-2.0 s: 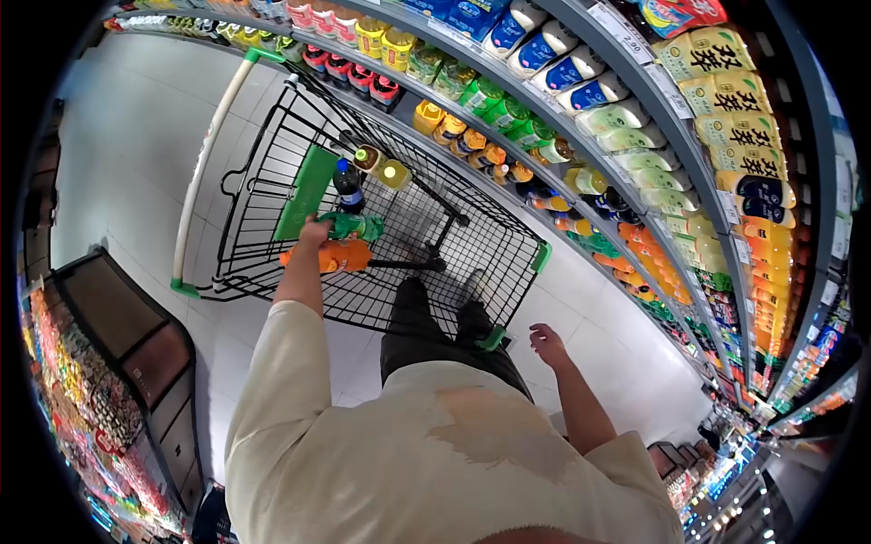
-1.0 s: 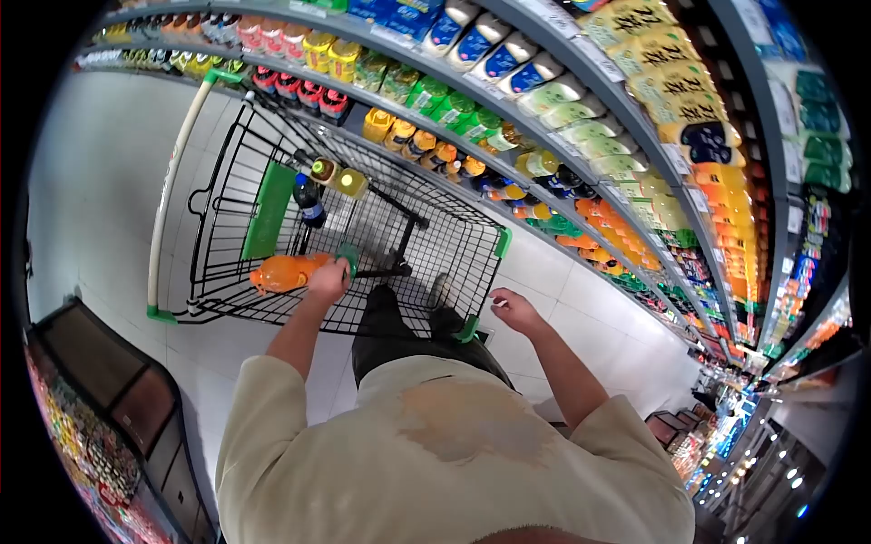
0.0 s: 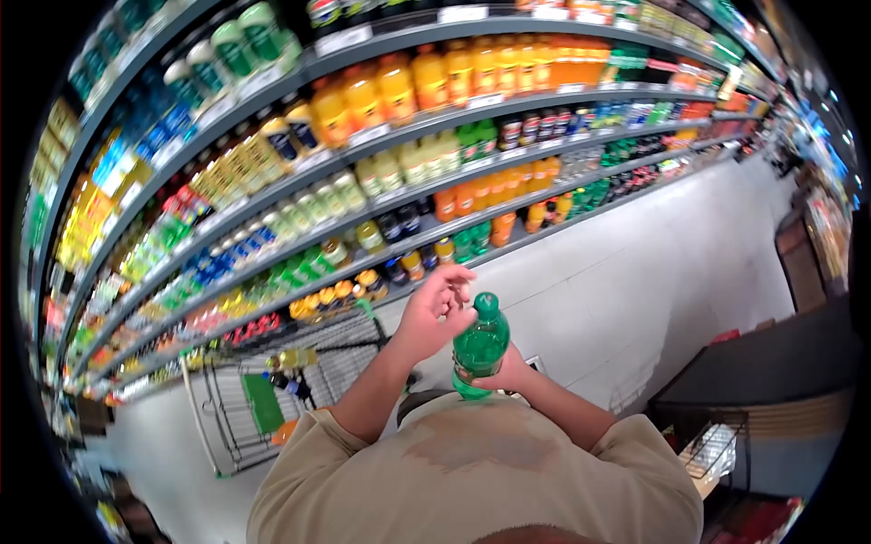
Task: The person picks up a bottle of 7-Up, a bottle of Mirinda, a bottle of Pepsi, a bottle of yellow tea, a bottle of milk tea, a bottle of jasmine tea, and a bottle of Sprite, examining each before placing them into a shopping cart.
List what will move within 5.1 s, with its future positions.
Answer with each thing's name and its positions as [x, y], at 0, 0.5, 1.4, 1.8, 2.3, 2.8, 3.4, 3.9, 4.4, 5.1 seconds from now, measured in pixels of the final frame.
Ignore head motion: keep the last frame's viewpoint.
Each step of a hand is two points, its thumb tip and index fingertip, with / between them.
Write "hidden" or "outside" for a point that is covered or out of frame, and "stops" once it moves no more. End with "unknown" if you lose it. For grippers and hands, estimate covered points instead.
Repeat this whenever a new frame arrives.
green 7-Up bottle: [479, 347] [604, 271] [587, 154] [614, 146] [629, 145] [622, 145] hidden hidden hidden hidden
left hand: [472, 316]/[472, 279] [563, 278]/[599, 303] [575, 166]/[568, 152] [584, 178]/[574, 162] [559, 262]/[554, 256] [583, 222]/[576, 225] [588, 232]/[580, 238] [578, 252]/[571, 257] [554, 324]/[548, 330] [519, 386]/[517, 390]
right hand: [474, 386]/[462, 338] [613, 265]/[618, 245] [604, 143]/[600, 155] [622, 144]/[622, 144] [629, 149]/[636, 147] [618, 147]/[625, 142] [610, 137]/[613, 140] [608, 201]/[611, 199] [590, 231]/[587, 230] [466, 274]/[463, 276]

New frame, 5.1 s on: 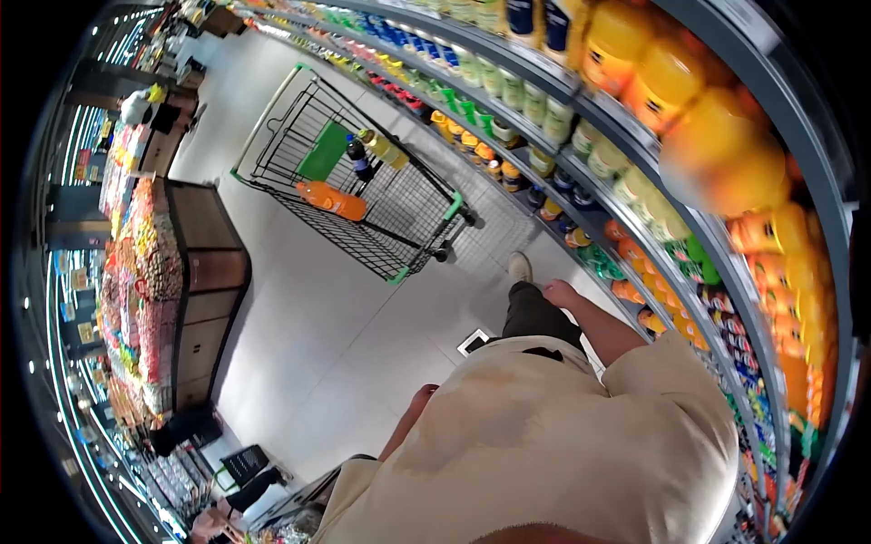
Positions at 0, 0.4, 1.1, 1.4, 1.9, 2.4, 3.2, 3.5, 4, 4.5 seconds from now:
orange Mirinda bottle: [333, 201] [333, 201] [330, 199] [335, 202] [332, 200] [336, 203] [344, 213] [330, 220] [380, 277] [479, 300]
left hand: [440, 390]/[439, 387] [399, 338]/[400, 334] [304, 178]/[303, 185] [311, 180]/[312, 191] [312, 186]/[308, 195] [323, 196]/[315, 189] [332, 205]/[333, 209] [306, 216]/[308, 222] [299, 263]/[321, 265] [401, 341]/[435, 288]
right hand: [542, 296]/[540, 291] [453, 236]/[448, 232] [437, 270]/[444, 266] [443, 311]/[452, 311] [416, 298]/[426, 297] [429, 295]/[438, 294] [422, 285]/[430, 282] [395, 248]/[402, 246] [389, 260]/[370, 252] [466, 292]/[432, 286]

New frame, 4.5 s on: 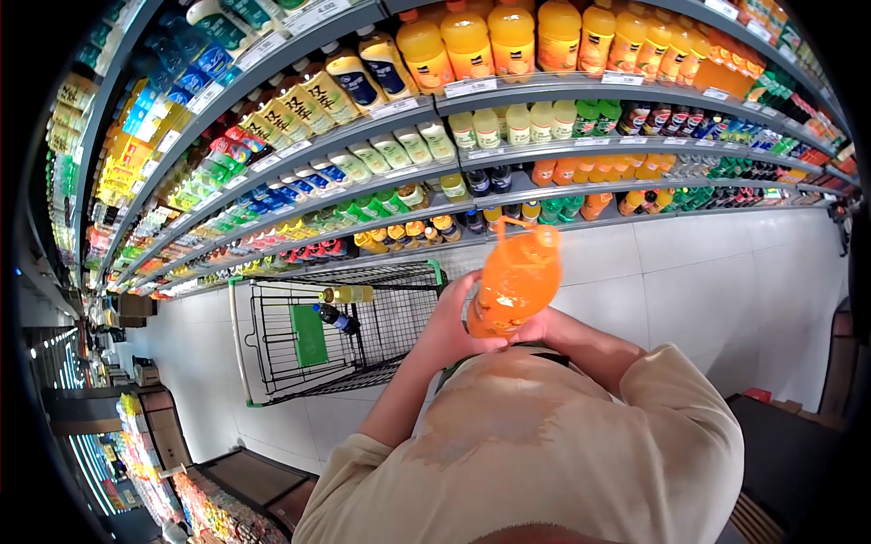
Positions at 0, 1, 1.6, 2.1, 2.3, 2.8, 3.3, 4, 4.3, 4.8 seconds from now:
orange Mirinda bottle: [516, 282] [467, 273] [451, 270] [517, 281] [529, 275] [540, 304] [514, 337] [552, 337] [617, 270] [643, 244]
left hand: [500, 339]/[482, 276] [455, 281]/[468, 263] [431, 284]/[459, 250] [513, 320]/[509, 272] [521, 314]/[515, 263] [506, 316]/[512, 275] [469, 335]/[509, 333] [489, 332]/[514, 318] [547, 285]/[558, 276] [579, 250]/[577, 246]
right hand: [503, 280]/[478, 301] [516, 294]/[480, 292] [502, 303]/[490, 255] [536, 296]/[533, 229] [551, 290]/[542, 222] [559, 346]/[562, 254] [504, 392]/[541, 294] [602, 354]/[609, 304] [670, 250]/[676, 229] [695, 222]/[697, 212]

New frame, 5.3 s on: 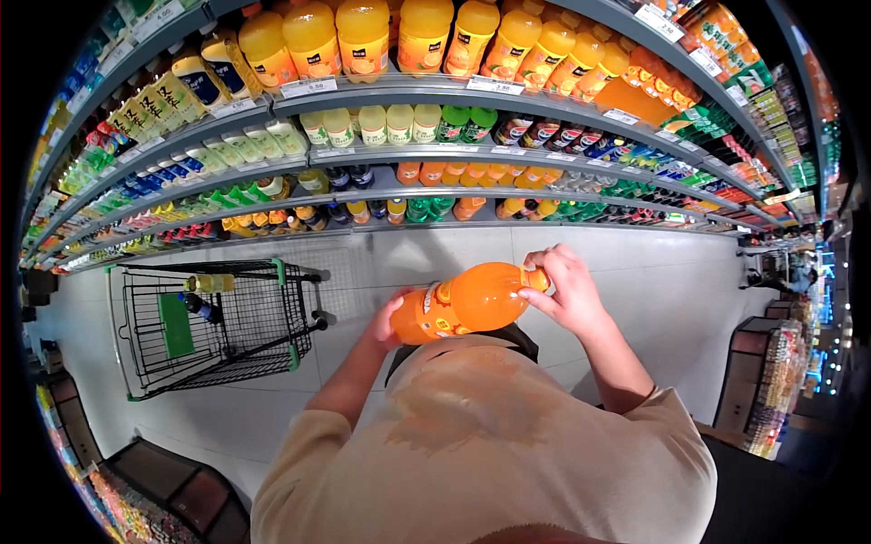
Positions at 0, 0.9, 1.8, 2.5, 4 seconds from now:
orange Mirinda bottle: [465, 302] [496, 265] [510, 220] [496, 206] [480, 204]
left hand: [403, 296]/[417, 289] [428, 259]/[439, 258] [472, 394]/[467, 398] [479, 406]/[478, 409] [448, 401]/[446, 404]
right hand: [527, 283]/[536, 268] [548, 257]/[553, 252] [521, 217]/[527, 217] [503, 202]/[508, 202] [491, 240]/[484, 237]

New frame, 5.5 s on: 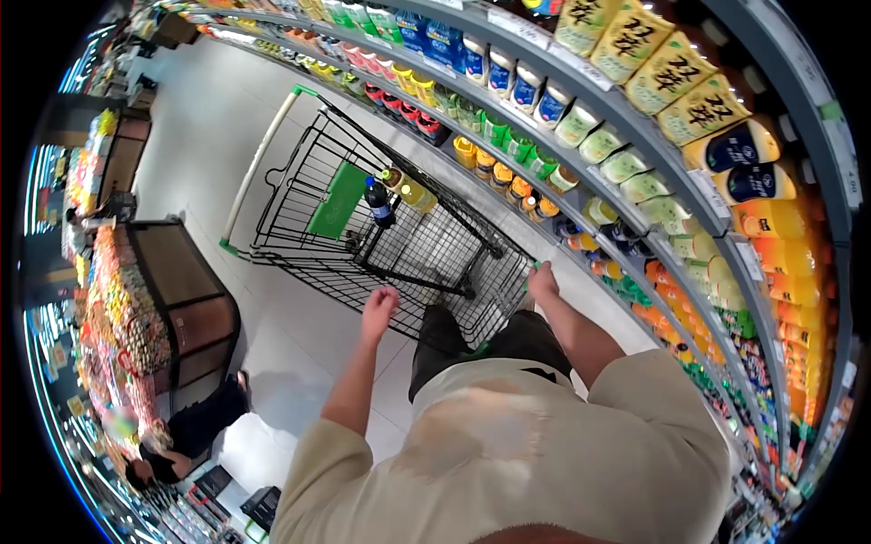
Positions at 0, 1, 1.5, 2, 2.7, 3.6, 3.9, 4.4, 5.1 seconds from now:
dark Pepsi bottle with blue label: [378, 201] [379, 216] [389, 281] [497, 349] [566, 410] [533, 390] [583, 340] [659, 297] [664, 282]
left hand: [391, 295]/[394, 294] [368, 213]/[370, 201] [368, 288]/[366, 277] [433, 340]/[449, 332] [522, 453]/[530, 418] [486, 416]/[502, 391] [498, 355]/[503, 328] [456, 368]/[445, 352] [442, 386]/[430, 377]
right hand: [531, 268]/[541, 269] [483, 348]/[489, 343] [421, 322]/[430, 291] [494, 411]/[471, 365] [571, 482]/[621, 450] [600, 414]/[592, 417] [603, 356]/[610, 359] [662, 306]/[670, 310] [667, 283]/[676, 286]

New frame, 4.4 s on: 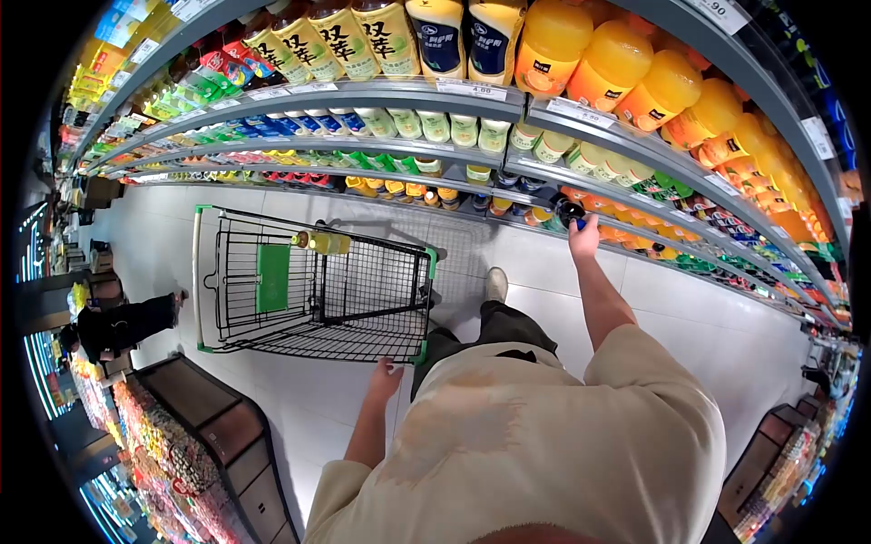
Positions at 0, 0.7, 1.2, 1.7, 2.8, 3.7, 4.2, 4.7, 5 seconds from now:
dark Pepsi bottle with blue label: [569, 212] [563, 196] [558, 198] [542, 199] hidden hidden hidden hidden hidden
yellow tea bottle with green-white label: [329, 242] [329, 242] [329, 242] [329, 242] [327, 252] [322, 292] [336, 282] [381, 268] [430, 206]
left hand: [402, 369]/[389, 360] [403, 390]/[393, 387] [399, 404]/[390, 401] [370, 376]/[364, 372] [315, 249]/[321, 250] [260, 325]/[297, 298] [312, 322]/[304, 276] [361, 301]/[348, 256] [368, 315]/[352, 289]
right hand: [572, 219]/[584, 218] [564, 195]/[576, 193] [564, 182]/[573, 172] [551, 202]/[565, 185] [449, 354]/[453, 344] [292, 318]/[295, 307] [304, 307]/[315, 262] [378, 255]/[385, 252] [431, 226]/[446, 221]

